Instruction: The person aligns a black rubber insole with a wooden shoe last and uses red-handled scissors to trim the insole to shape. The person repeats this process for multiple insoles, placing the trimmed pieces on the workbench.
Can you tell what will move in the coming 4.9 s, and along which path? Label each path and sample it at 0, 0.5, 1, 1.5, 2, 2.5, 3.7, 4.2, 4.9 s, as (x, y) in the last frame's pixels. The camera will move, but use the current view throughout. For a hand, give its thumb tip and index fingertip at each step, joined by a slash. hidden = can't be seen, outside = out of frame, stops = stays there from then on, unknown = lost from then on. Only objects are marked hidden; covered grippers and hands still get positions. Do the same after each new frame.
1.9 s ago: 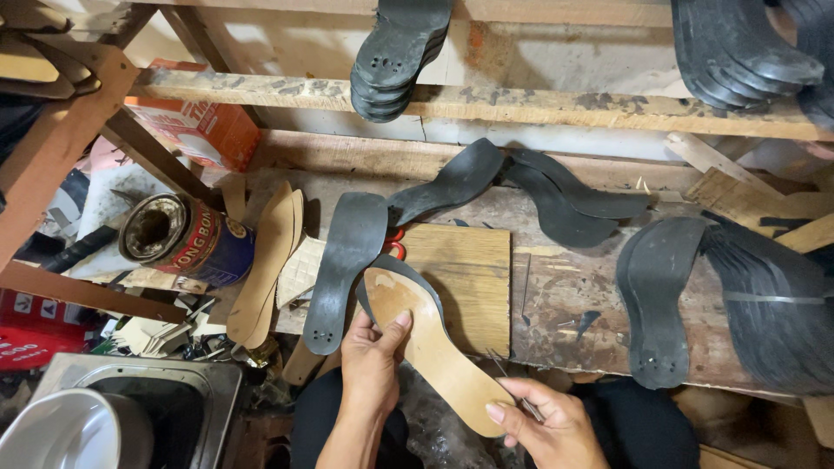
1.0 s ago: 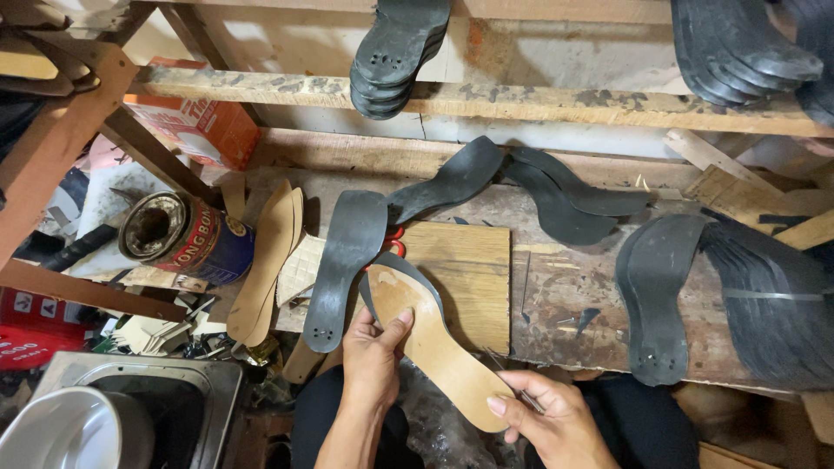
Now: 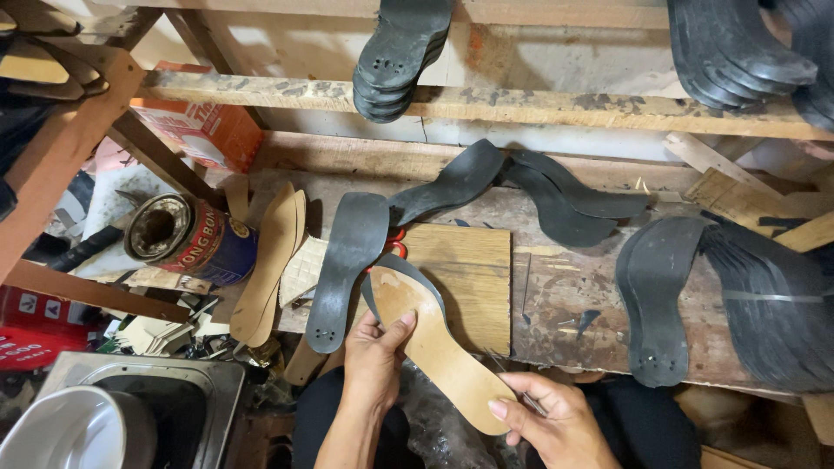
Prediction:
thin silver marking pen: (511, 379) (520, 388) (524, 385) (524, 385) (523, 387) (521, 389) (521, 388) (524, 399) (537, 407)
left hand: (409, 317)/(407, 301) (414, 314)/(412, 295) (425, 314)/(421, 299) (422, 314)/(420, 298) (418, 313)/(418, 299) (413, 313)/(415, 299) (413, 312)/(415, 297) (420, 316)/(422, 303) (433, 325)/(435, 313)
right hand: (496, 407)/(489, 384) (501, 406)/(499, 387) (509, 406)/(505, 382) (506, 405)/(506, 383) (501, 407)/(494, 382) (498, 410)/(496, 384) (499, 413)/(496, 387) (501, 415)/(505, 395) (515, 423)/(514, 399)

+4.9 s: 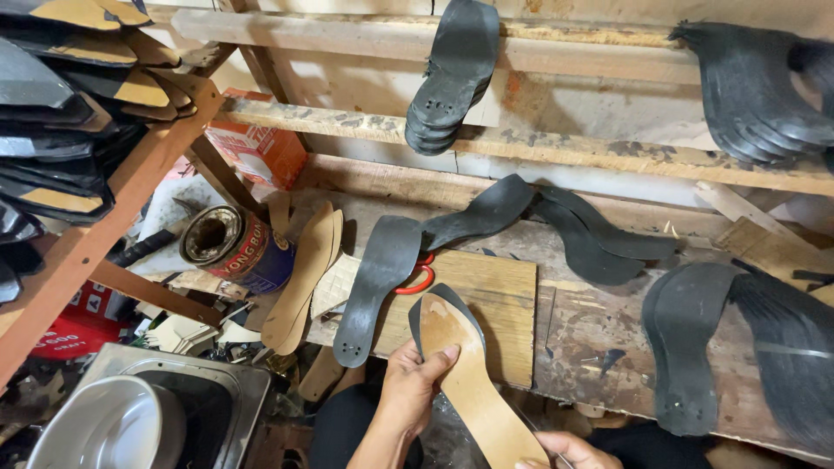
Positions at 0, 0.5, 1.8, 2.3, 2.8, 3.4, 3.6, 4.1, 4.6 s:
tan insole template: (470, 386) (492, 418) (501, 436) (496, 431) (476, 423) (470, 416) (468, 414) (451, 401) (442, 392)
black rubber insole: (463, 307) (513, 370) (528, 404) (532, 420) (509, 407) (493, 367) (492, 360) (453, 329) (436, 317)
thin silver marking pen: (553, 448) (550, 400) (536, 391) (545, 378) (524, 393) (511, 404) (528, 376) (539, 402) (520, 435)
left hand: (453, 350)/(455, 338) (491, 400)/(499, 391) (502, 427)/(511, 412) (498, 425)/(507, 407) (475, 404)/(481, 392) (468, 388)/(474, 375) (466, 389)/(472, 376) (434, 361)/(439, 352) (422, 352)/(425, 337)
right hand: (529, 463)/(529, 437) (571, 423)/(554, 395) (531, 404)/(522, 386) (545, 383)/(544, 368) (527, 400)/(525, 388) (526, 411)/(518, 400) (538, 393)/(535, 377) (546, 424)/(530, 401) (500, 454)/(497, 423)

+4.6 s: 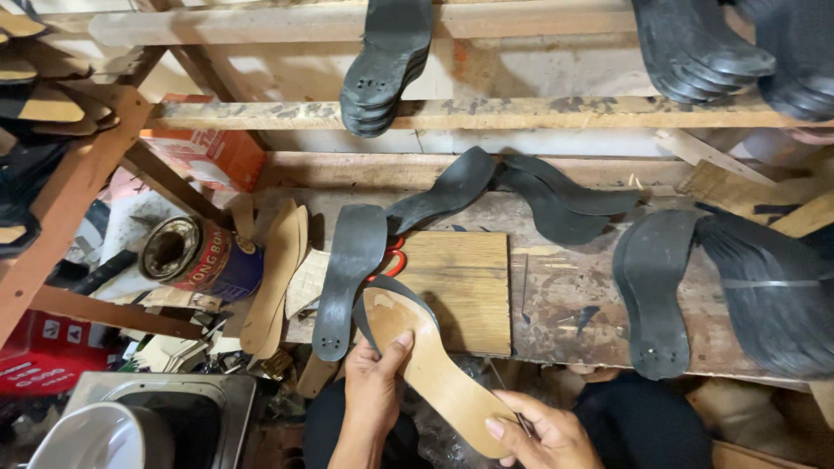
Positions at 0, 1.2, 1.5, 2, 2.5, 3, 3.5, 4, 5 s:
tan insole template: (431, 371) (439, 356) (437, 355) (438, 361) (443, 364) (442, 363) (443, 363) (443, 355) (474, 396)
black rubber insole: (417, 300) (419, 288) (418, 287) (418, 289) (421, 290) (420, 289) (422, 290) (422, 288) (481, 343)
thin silver marking pen: (512, 401) (517, 384) (515, 382) (516, 387) (521, 389) (518, 387) (521, 390) (519, 380) (496, 378)
left hand: (405, 335)/(407, 321) (411, 324)/(413, 310) (408, 324)/(410, 310) (409, 328)/(410, 309) (413, 330)/(416, 318) (413, 328)/(415, 315) (414, 327)/(416, 314) (414, 324)/(414, 310) (466, 372)/(470, 361)
right hand: (494, 423)/(489, 393) (498, 407)/(489, 387) (497, 411)/(489, 387) (501, 419)/(498, 391) (510, 422)/(501, 390) (504, 418)/(502, 392) (503, 415)/(500, 384) (501, 409)/(491, 384) (521, 384)/(507, 361)

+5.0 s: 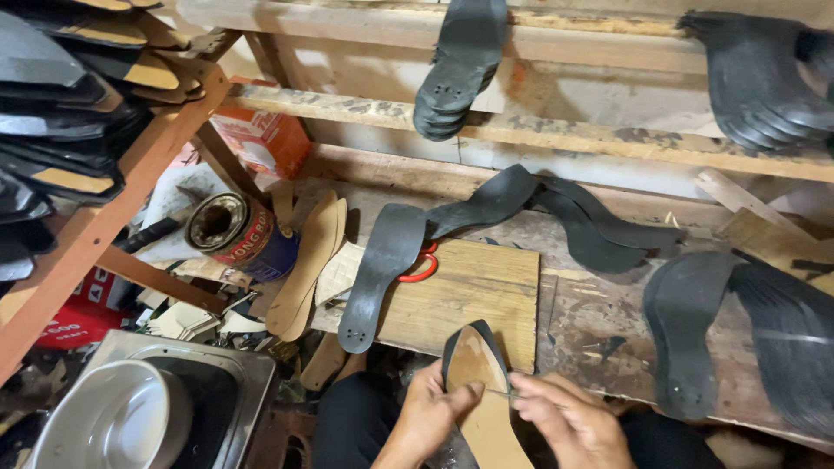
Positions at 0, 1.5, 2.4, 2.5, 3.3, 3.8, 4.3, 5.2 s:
tan insole template: (485, 410) (487, 424) (476, 417) (471, 419) (437, 407) (504, 351) (522, 326) (522, 326)
black rubber insole: (498, 358) (520, 420) (497, 393) (490, 383) (418, 335) (443, 391) (449, 385) (465, 396)
thin silver marking pen: (511, 395) (518, 370) (509, 394) (507, 427) (494, 411) (544, 372) (531, 387) (511, 411)
left hand: (480, 385)/(485, 375) (486, 408)/(492, 390) (465, 386)/(470, 381) (462, 386)/(465, 382) (416, 376)/(417, 360) (383, 348)/(412, 354) (386, 350)/(420, 343) (408, 362)/(446, 360)
right hand: (536, 404)/(523, 379) (520, 385)/(519, 367) (516, 416)/(512, 398) (512, 434)/(509, 420) (511, 468)/(503, 438) (516, 427)/(531, 371) (512, 436)/(497, 400) (525, 458)/(512, 423)

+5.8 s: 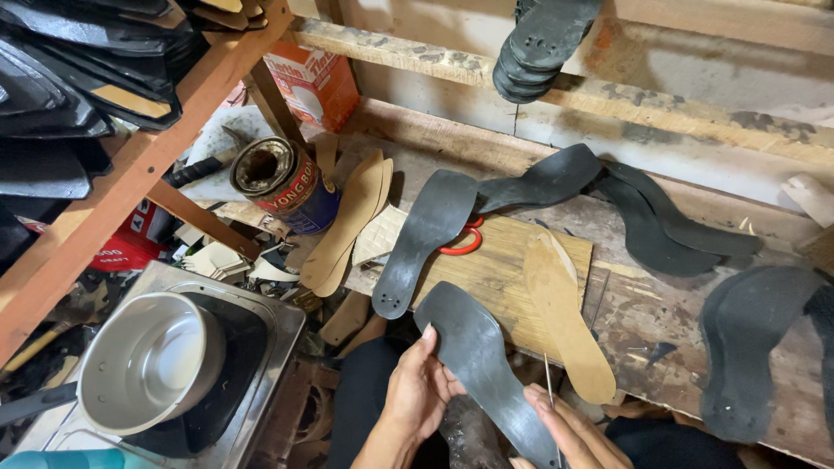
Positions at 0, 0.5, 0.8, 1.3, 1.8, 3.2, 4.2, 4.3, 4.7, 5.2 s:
black rubber insole: (489, 378) (479, 360) (455, 347) (461, 349) (460, 349) (469, 319) (468, 336) (471, 333) (471, 341) (488, 356)
thin silver marking pen: (550, 391) (553, 389) (538, 426) (529, 418) (538, 418) (528, 364) (564, 389) (565, 387) (577, 400) (576, 394)
left hand: (429, 330)/(464, 336) (474, 371)/(485, 357) (452, 355)/(460, 343) (456, 359)/(463, 349) (455, 358)/(462, 347) (465, 327)/(456, 301) (464, 338)/(469, 314) (471, 344)/(480, 325) (480, 370)/(486, 340) (495, 390)/(497, 355)
right hand: (518, 447)/(543, 394) (529, 440)/(543, 383) (542, 427)/(541, 415) (529, 427)/(530, 419) (529, 425)/(533, 414) (526, 376)/(522, 361) (535, 407)/(548, 364) (536, 407)/(549, 364) (575, 406)/(569, 377) (568, 398)/(567, 379)

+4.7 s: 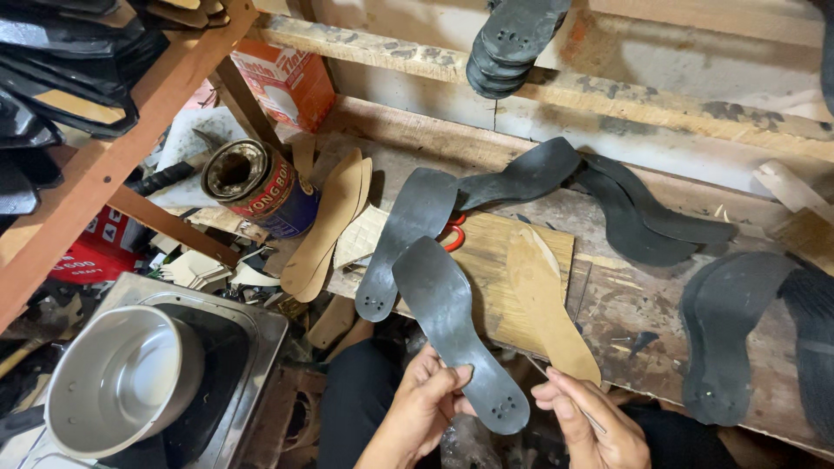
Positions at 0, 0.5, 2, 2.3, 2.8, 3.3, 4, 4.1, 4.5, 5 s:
black rubber insole: (457, 339) (476, 353) (488, 350) (486, 328) (623, 321) (481, 379) (480, 387) (486, 385) (483, 354) (464, 335)
thin silver marking pen: (564, 392) (563, 387) (534, 380) (523, 387) (656, 383) (525, 401) (559, 395) (596, 370) (604, 306) (581, 287)
left hand: (468, 368)/(472, 337) (483, 387)/(484, 351) (491, 396)/(489, 340) (491, 395)/(497, 351) (426, 325)/(421, 289) (411, 316)/(446, 321) (411, 319)/(437, 325) (407, 322)/(434, 325) (414, 285)/(438, 288) (415, 268)/(433, 262)
right hand: (562, 398)/(555, 370) (555, 391)/(554, 372) (530, 405)/(520, 378) (509, 414)/(511, 368) (615, 399)/(643, 359) (527, 441)/(518, 419) (539, 438)/(545, 382) (567, 378)/(587, 335) (586, 306)/(597, 279) (469, 245)/(453, 223)

